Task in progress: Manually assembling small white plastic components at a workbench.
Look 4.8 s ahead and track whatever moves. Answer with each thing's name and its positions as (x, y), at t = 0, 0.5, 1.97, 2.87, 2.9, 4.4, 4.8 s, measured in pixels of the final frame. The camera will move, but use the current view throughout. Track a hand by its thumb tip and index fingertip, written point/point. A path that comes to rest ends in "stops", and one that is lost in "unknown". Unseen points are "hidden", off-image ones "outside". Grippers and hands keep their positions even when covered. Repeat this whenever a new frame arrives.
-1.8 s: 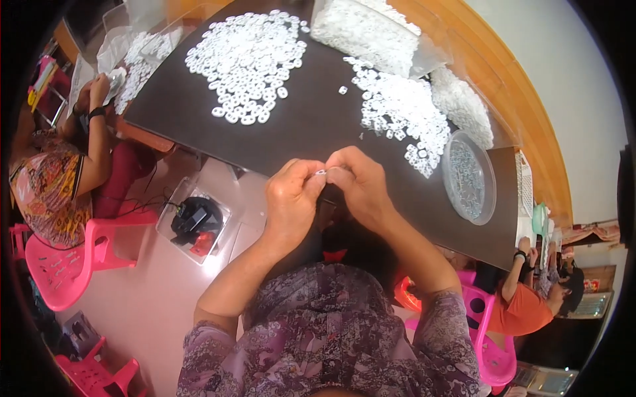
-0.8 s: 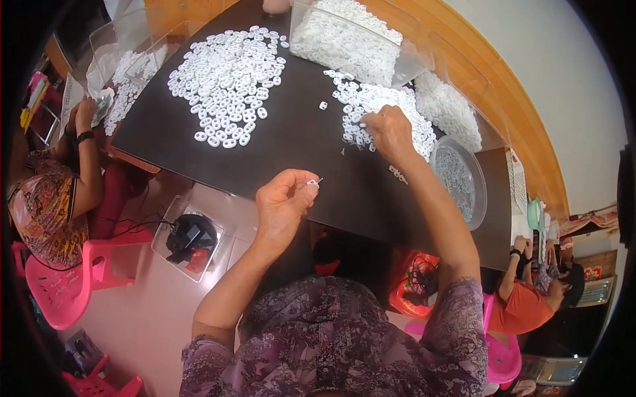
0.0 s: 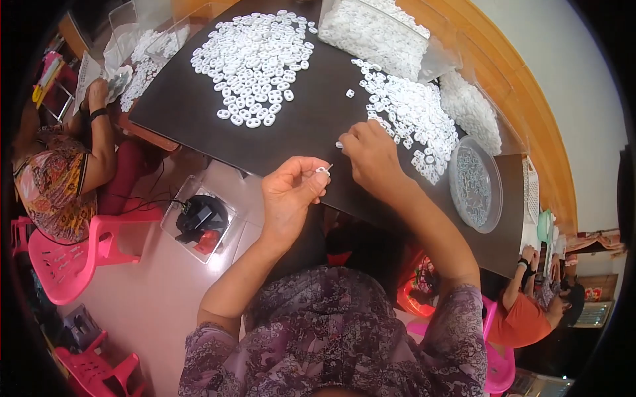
white oval two-hole plastic shell: (339, 145) (340, 149) (334, 166) (342, 152) (343, 153) hidden (338, 155)
tiny metal spring: (330, 167) (322, 164) hidden (330, 168) (331, 168) hidden (354, 183)
left hand: (324, 172)/(325, 167) (317, 172)/(317, 165) (328, 178)/(327, 174) (328, 174)/(326, 172) (329, 173)/(326, 171) (319, 170)/(321, 164) (312, 171)/(313, 160)
right hand: (355, 148)/(351, 141) (346, 150)/(345, 142) (340, 169)/(339, 158) (350, 153)/(349, 144) (351, 153)/(350, 144) (336, 161)/(332, 164) (361, 160)/(357, 153)

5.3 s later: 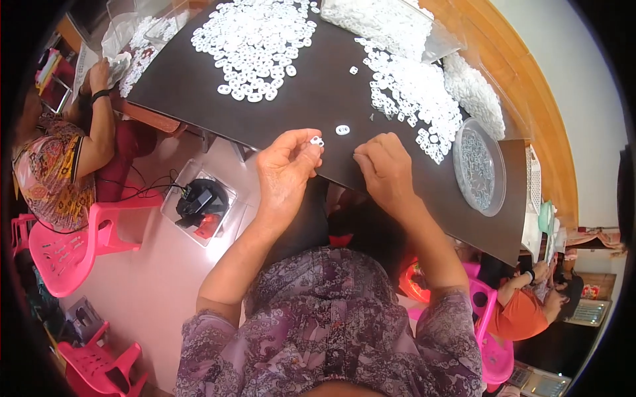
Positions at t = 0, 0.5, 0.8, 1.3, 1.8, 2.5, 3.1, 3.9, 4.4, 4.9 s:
small white square plastic insert: (317, 142) (326, 152) (327, 155) (327, 159) (322, 159) (319, 150) (315, 150) (312, 152) stops
tiny metal spring: (350, 157) (340, 155) (333, 154) hidden hidden hidden hidden hidden hidden hidden
left hand: (317, 145)/(319, 136) (328, 155)/(329, 145) (328, 158)/(328, 149) (326, 161)/(328, 150) (321, 162)/(323, 156) (319, 153)/(320, 145) (315, 156)/(316, 146) (311, 156)/(310, 148) stops
right hand: (362, 155)/(363, 151) (343, 155)/(343, 146) (341, 158)/(340, 146) (339, 161)/(339, 149) (333, 158)/(333, 149) (331, 147)/(328, 140) (326, 148)/(326, 142) (323, 151)/(323, 148) stops

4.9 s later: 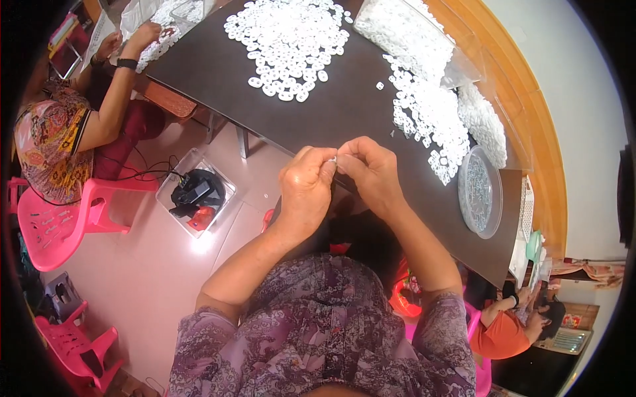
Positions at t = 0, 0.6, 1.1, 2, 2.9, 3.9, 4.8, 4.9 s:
small white square plastic insert: (333, 160) (325, 149) (325, 151) (345, 161) (345, 163) (343, 159) (348, 165) (347, 165)
white oval two-hole plastic shell: hidden (364, 142) (361, 141) (359, 150) hidden (345, 150) (350, 157) (348, 158)
tiny metal spring: hidden (332, 145) (334, 146) (351, 158) hidden hidden hidden hidden
left hand: (330, 163)/(333, 154) (327, 152)/(326, 142) (327, 152)/(328, 145) (347, 161)/(347, 155) (346, 163)/(346, 145) (338, 153)/(342, 139) (340, 162)/(342, 148) (338, 160)/(343, 150)
right hand: (343, 159)/(341, 158) (371, 145)/(370, 134) (367, 144)/(368, 136) (366, 152)/(363, 142) unknown

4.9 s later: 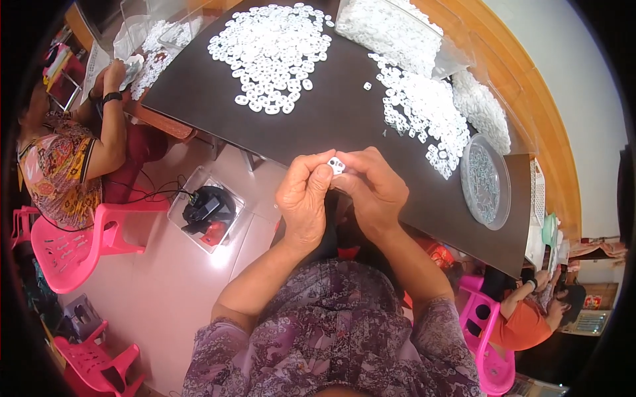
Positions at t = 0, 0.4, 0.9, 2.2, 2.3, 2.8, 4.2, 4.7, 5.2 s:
small white square plastic insert: (337, 171) (339, 175) (351, 182) hidden hidden hidden hidden hidden hidden
white oval two-hole plastic shell: (336, 164) (338, 168) (351, 180) (512, 107) (518, 104) hidden hidden hidden hidden
small white square plastic insert: (367, 85) (367, 85) (367, 85) (367, 85) (367, 85) hidden (359, 152) (360, 145) (363, 139)
left hand: (327, 167)/(332, 156) (327, 172)/(332, 159) (341, 181)/(345, 168) (345, 141)/(346, 129) (352, 122)/(353, 114) (356, 91)/(360, 87) (354, 149)/(356, 147) (359, 148)/(361, 141) (378, 138)/(374, 139)
right hand: (340, 176)/(340, 155) (340, 182)/(344, 160) (348, 186)/(360, 172) (493, 111)/(495, 103) (521, 107)/(525, 102) (422, 121)/(422, 114) (389, 138)/(390, 131) (382, 141)/(383, 136) (386, 143)/(386, 135)

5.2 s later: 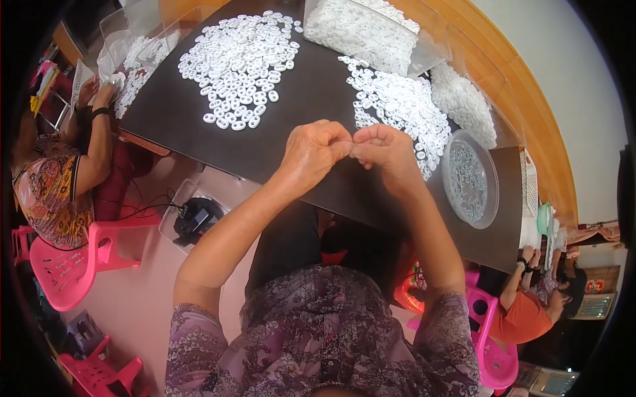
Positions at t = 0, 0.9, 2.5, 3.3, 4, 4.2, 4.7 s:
small white square plastic insert: (329, 147) (335, 136) (308, 170) (307, 175) (309, 169) (309, 163) (315, 154)
tiny metal spring: hidden hidden (320, 170) hidden hidden hidden (323, 154)
left hand: (347, 145)/(343, 145) (333, 136)/(333, 130) (312, 168)/(314, 166) (311, 175)/(314, 174) (312, 170)/(316, 169) (311, 163)/(314, 162) (315, 154)/(317, 153)
right hand: (356, 149)/(357, 140) (373, 148)/(371, 140) (328, 171)/(328, 157) (322, 175)/(322, 162) (322, 165)/(322, 166) (332, 155)/(331, 154) (374, 105)/(369, 100)

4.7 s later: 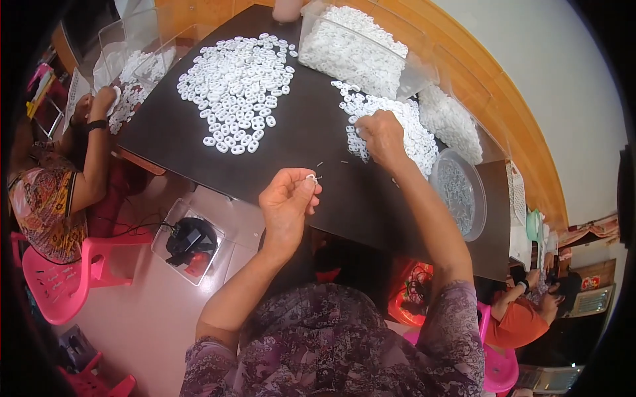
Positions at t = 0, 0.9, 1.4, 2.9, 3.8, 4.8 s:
small white square plastic insert: (312, 179) (306, 180) (307, 187) (307, 196) (308, 202) (304, 204)
white oval two-hole plastic shell: hidden (321, 173) (325, 178) (311, 189) (310, 195) (305, 202)
left hand: (311, 178)/(313, 176) (304, 177)/(310, 177) (307, 188)/(310, 181) (304, 193)/(307, 179) (304, 198)/(309, 184) (294, 202)/(301, 193)
right hand: (364, 128)/(360, 123) (328, 177)/(327, 167) (334, 180)/(331, 173) (314, 202)/(316, 186) (313, 206)/(314, 191) (307, 207)/(309, 198)

